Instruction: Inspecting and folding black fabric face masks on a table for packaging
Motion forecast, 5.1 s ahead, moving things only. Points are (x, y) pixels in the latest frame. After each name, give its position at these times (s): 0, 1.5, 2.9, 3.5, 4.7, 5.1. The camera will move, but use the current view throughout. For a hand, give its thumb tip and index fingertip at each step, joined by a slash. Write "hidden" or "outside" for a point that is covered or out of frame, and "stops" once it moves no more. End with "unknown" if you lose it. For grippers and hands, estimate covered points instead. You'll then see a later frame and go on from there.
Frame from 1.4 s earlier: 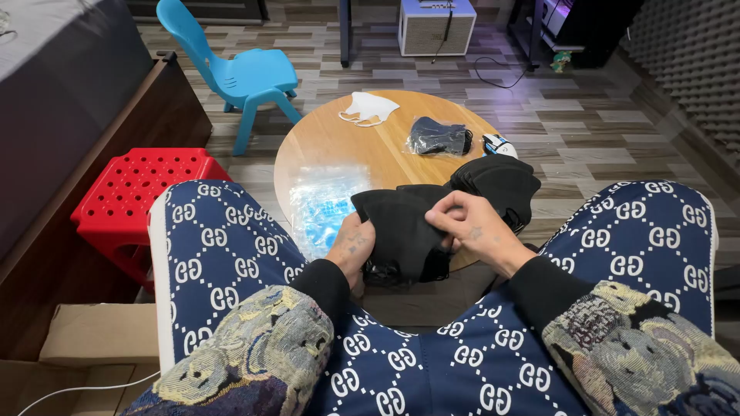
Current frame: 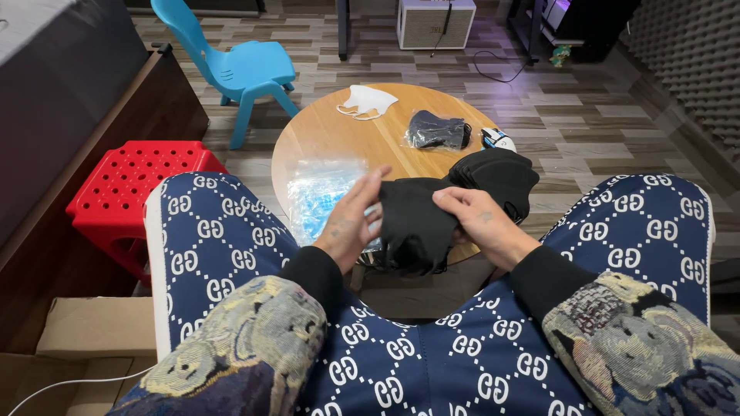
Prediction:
stack of black face masks: (415, 222) (382, 222) (374, 210) (397, 224) (415, 223) (414, 222)
black fabric face mask: hidden (431, 207) (430, 214) (405, 217) hidden hidden
left hand: (378, 175)/(385, 170) (377, 200)/(372, 211) (381, 191)/(374, 204) (393, 191)/(392, 206) (379, 174)/(392, 176) (375, 167)/(401, 176)
right hand: (435, 196)/(425, 201) (451, 208)/(458, 192) (463, 188)/(454, 183) (429, 202)/(435, 203) (433, 198)/(422, 211) (435, 192)/(423, 204)

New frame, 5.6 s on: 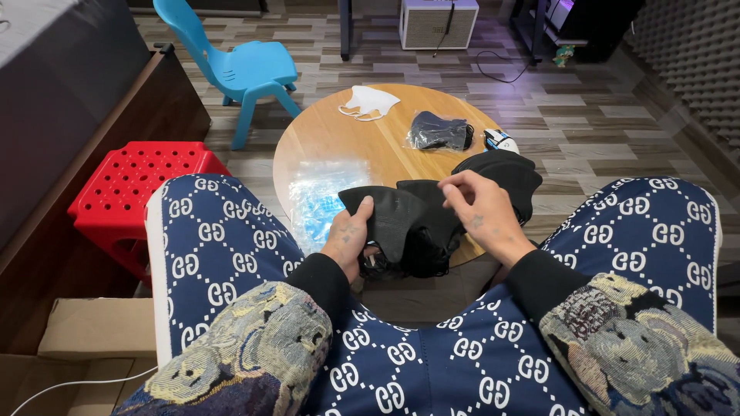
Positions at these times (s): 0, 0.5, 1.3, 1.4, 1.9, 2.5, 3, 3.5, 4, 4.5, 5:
stack of black face masks: (385, 221) (390, 221) (386, 221) (383, 220) (394, 230) (403, 230) (407, 232) (414, 223) (414, 224) (385, 219) (387, 221)
black fabric face mask: (430, 205) (430, 205) (451, 197) (459, 194) (404, 224) (410, 223) hidden hidden hidden hidden hidden
left hand: (373, 196)/(369, 211) (383, 196)/(378, 212) (378, 191)/(370, 208) (372, 195)/(367, 210) (404, 196)/(400, 209) (411, 192)/(410, 214) (400, 186)/(402, 207) (376, 178)/(385, 175) (374, 164)/(398, 174) (377, 194)/(375, 209) (381, 195)/(372, 210)
right hand: (447, 189)/(440, 186) (450, 222)/(463, 191) (483, 180)/(476, 173) (490, 184)/(485, 179) (432, 207)/(432, 198) (431, 210)/(435, 205) (432, 201)/(436, 196) (434, 199)/(425, 207) (431, 195)/(425, 207) (439, 191)/(441, 186) (447, 224)/(465, 190)

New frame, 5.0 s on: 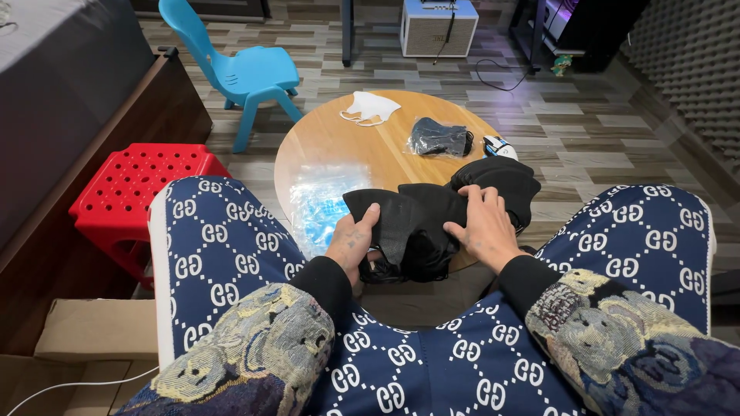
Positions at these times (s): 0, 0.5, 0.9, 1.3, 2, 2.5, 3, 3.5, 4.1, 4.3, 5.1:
stack of black face masks: (387, 224) (385, 223) (373, 213) (396, 227) (410, 231) (419, 227) (418, 227) (410, 228) (390, 228) stops
black fabric face mask: (435, 210) (442, 207) (421, 223) (409, 223) hidden hidden hidden hidden hidden hidden hidden
left hand: (382, 199)/(372, 213) (383, 196)/(372, 211) (385, 194)/(379, 211) (405, 196)/(401, 212) (409, 191)/(408, 208) (381, 181)/(396, 179) (384, 181)/(398, 180) (411, 200)/(410, 208) (387, 202)/(381, 213) stops
right hand: (447, 229)/(465, 195) (466, 196)/(469, 189) (445, 202)/(439, 195) (432, 207)/(436, 205) (432, 204)/(431, 202) (436, 200)/(424, 210) (434, 199)/(424, 209) (424, 192)/(420, 201) (449, 228)/(463, 196) (449, 230)/(465, 198) (470, 196)/(469, 190)

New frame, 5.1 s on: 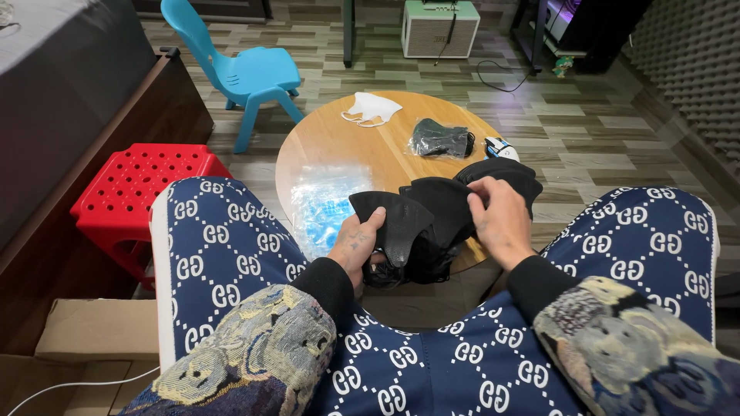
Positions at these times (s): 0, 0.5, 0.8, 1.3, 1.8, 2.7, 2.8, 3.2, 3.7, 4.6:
stack of black face masks: (392, 226) (389, 223) (401, 231) (410, 230) (414, 232) (413, 229) (412, 229) (388, 226) (389, 226) (379, 219)
black fabric face mask: (445, 206) (412, 228) (414, 227) hidden hidden hidden hidden hidden hidden hidden
left hand: (389, 202)/(380, 213) (403, 196)/(396, 208) (410, 198)/(404, 210) (390, 164)/(401, 200) (386, 181)/(398, 178) (398, 179)/(409, 191) (411, 186)/(408, 203) (386, 202)/(381, 215) (384, 204)/(375, 217) (374, 203)/(373, 217)
right hand: (471, 196)/(470, 190) (439, 211)/(431, 206) (435, 210)/(441, 206) (435, 212)/(441, 206) (438, 199)/(433, 213) (431, 196)/(426, 213) (429, 189)/(425, 204) (445, 205)/(443, 201) (446, 232)/(463, 196) (449, 203)/(444, 193)

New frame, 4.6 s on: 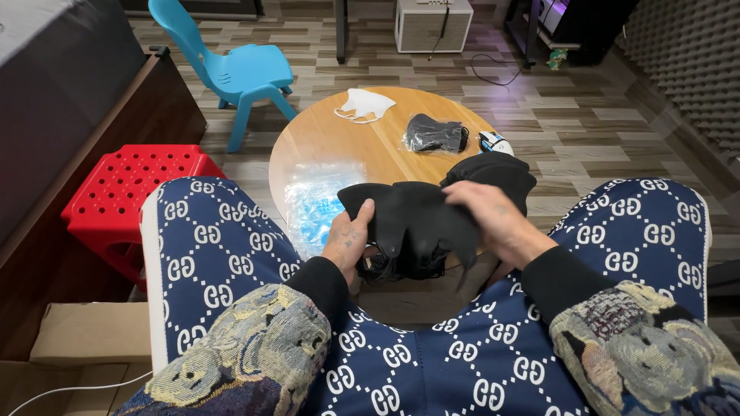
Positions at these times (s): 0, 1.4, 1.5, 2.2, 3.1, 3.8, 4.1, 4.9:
stack of black face masks: (375, 216) (404, 228) (404, 228) (410, 224) (388, 219) (384, 219) (379, 216) (387, 216)
black fabric face mask: (431, 218) (410, 220) (409, 220) hidden hidden hidden hidden hidden
black fabric face mask: hidden hidden hidden hidden (431, 207) (431, 207) (432, 206) (398, 217)
left hand: (370, 200)/(369, 214) (395, 180)/(405, 207) (376, 168)/(401, 199) (374, 180)/(389, 175) (382, 200)/(381, 211) (383, 198)/(376, 208) (377, 196)/(373, 206) (395, 193)/(391, 202)
right hand: (445, 199)/(440, 189) (423, 202)/(430, 200) (424, 202)/(431, 199) (430, 195)/(420, 212) (441, 194)/(441, 194) (447, 219)/(463, 196) (460, 191)/(461, 183) (425, 203)/(426, 196)

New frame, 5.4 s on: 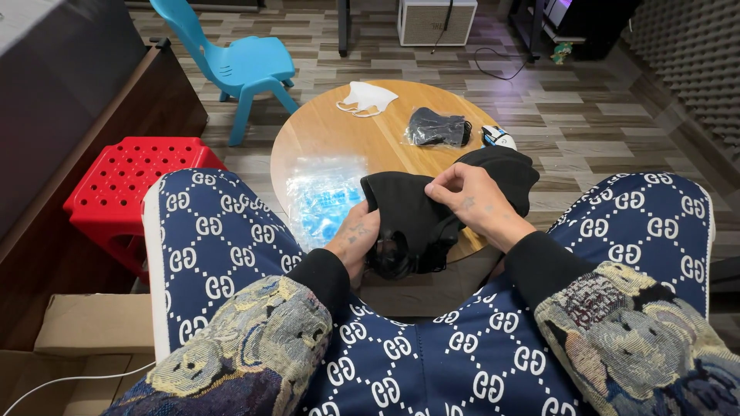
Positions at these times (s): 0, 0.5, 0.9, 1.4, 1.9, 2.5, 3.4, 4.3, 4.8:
stack of black face masks: (399, 217) (406, 218) (411, 217) (410, 216) (403, 216) (383, 214) (375, 208) (401, 220) (408, 222)
black fabric face mask: hidden hidden hidden hidden hidden (432, 203) (426, 214) (413, 211) (411, 215)
left hand: (403, 178)/(403, 197) (403, 181)/(404, 197) (373, 170)/(388, 166) (372, 167)/(387, 165) (407, 193)/(406, 204) (380, 194)/(372, 205) (382, 186)/(376, 200) (387, 177)/(399, 203) (404, 182)/(403, 198)
right hand: (426, 192)/(432, 188) (422, 185)/(424, 190) (427, 186)/(425, 205) (423, 183)/(420, 202) (420, 179)/(420, 189) (444, 223)/(460, 189) (454, 186)/(446, 184) (432, 197)/(437, 195) (425, 194)/(423, 203)

